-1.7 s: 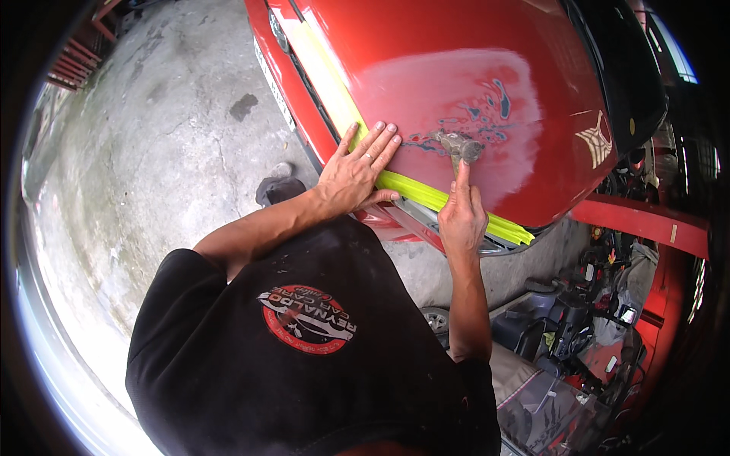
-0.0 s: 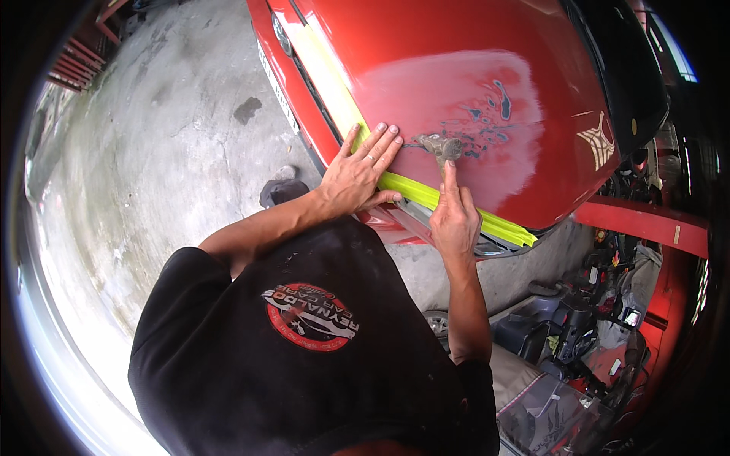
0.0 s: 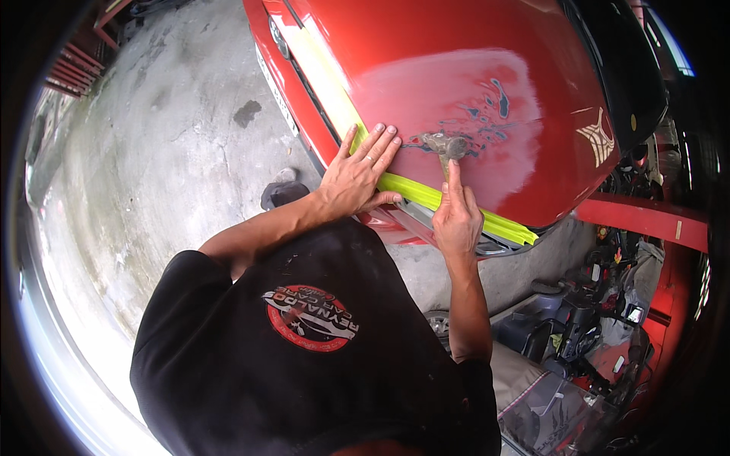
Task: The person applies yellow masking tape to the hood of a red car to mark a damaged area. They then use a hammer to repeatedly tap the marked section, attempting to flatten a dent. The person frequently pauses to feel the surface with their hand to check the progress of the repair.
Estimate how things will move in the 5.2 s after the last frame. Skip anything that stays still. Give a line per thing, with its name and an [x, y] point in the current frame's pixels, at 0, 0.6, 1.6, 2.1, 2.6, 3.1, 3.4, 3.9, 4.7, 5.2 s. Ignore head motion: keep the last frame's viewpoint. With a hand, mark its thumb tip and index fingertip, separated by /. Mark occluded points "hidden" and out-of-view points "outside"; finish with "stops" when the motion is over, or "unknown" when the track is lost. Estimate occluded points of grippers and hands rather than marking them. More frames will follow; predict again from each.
hammer with yellow handle: [446, 156] [497, 190] [469, 165] [470, 165] [486, 203] [464, 185] [457, 171] [465, 188] [456, 184] [483, 206]
left hand: [400, 200]/[397, 138] [417, 176]/[433, 122] [403, 187]/[409, 128] [404, 189]/[414, 130] [426, 173]/[452, 135] [384, 183]/[409, 144] [388, 185]/[411, 144] unknown
right hand: [449, 189]/[459, 161] [480, 211]/[503, 194] [456, 192]/[477, 173] [457, 193]/[479, 173] [468, 221]/[494, 210] [450, 209]/[472, 191] [442, 199]/[463, 178] [444, 201]/[465, 184] [440, 200]/[461, 184] [461, 223]/[486, 214]

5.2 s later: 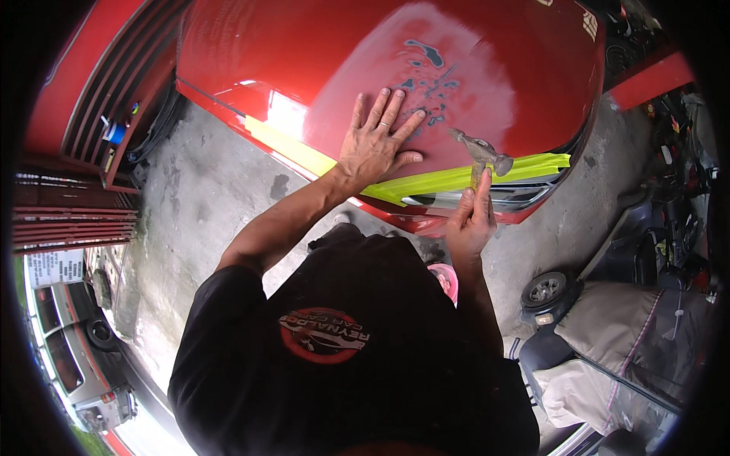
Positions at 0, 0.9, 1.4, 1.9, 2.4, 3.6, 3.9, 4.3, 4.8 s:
hammer with yellow handle: [480, 163] [492, 172] [504, 166] [484, 160] [479, 153] [460, 158] [442, 168] [423, 170] [434, 181]
left hand: [419, 160]/[422, 114] [427, 153]/[424, 102] [466, 156]/[461, 93] [416, 200]/[414, 139] [448, 171]/[443, 111] [408, 201]/[398, 145] [394, 207]/[385, 157] stops
right hand: [469, 192]/[487, 169] [479, 198]/[497, 177] [488, 193]/[509, 173] [475, 187]/[492, 163] [472, 183]/[487, 158] [455, 184]/[467, 160] [441, 195]/[449, 172] [428, 196]/[429, 177] [428, 195]/[429, 177]

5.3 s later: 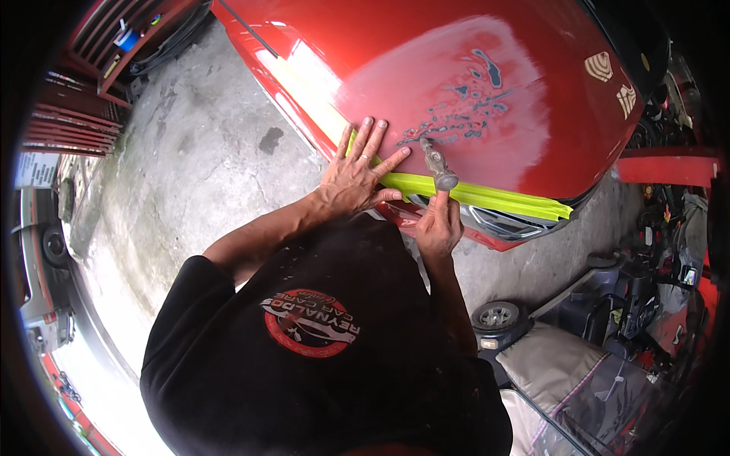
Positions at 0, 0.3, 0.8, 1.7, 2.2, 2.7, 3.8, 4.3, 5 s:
hammer with yellow handle: [439, 173] [437, 171] [427, 183] [440, 183] [448, 188] [446, 173] [483, 218] [497, 222] [498, 221]
right hand: [433, 201]/[442, 184] [430, 199]/[440, 180] [421, 198]/[433, 181] [430, 201]/[443, 184] [433, 201]/[447, 184] [434, 199]/[448, 182] [466, 234]/[487, 223] [479, 235]/[501, 227] [479, 236]/[502, 226]

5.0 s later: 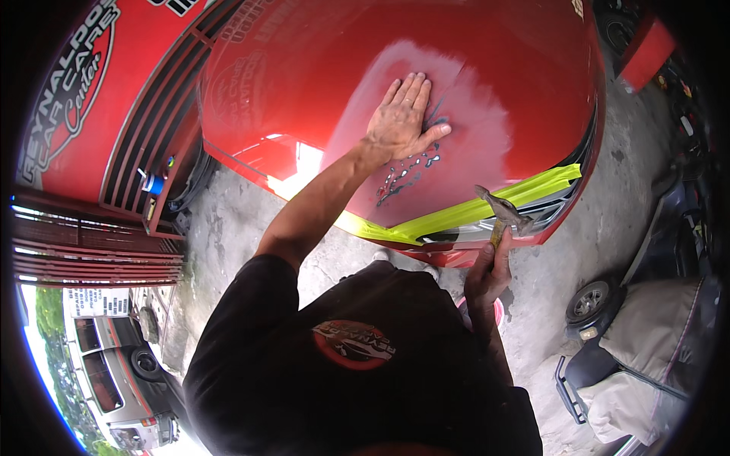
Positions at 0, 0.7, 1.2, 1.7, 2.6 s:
hammer with yellow handle: [501, 222] [483, 213] [464, 226] [272, 255] [200, 201]
left hand: [445, 132]/[421, 82] [404, 230]/[379, 171] [382, 255]/[377, 248] [310, 288]/[317, 287] [218, 261]/[225, 265]
right hand: [489, 246]/[507, 226] [474, 239]/[493, 216] [445, 244]/[468, 219] [282, 270]/[278, 247] [201, 209]/[204, 206]

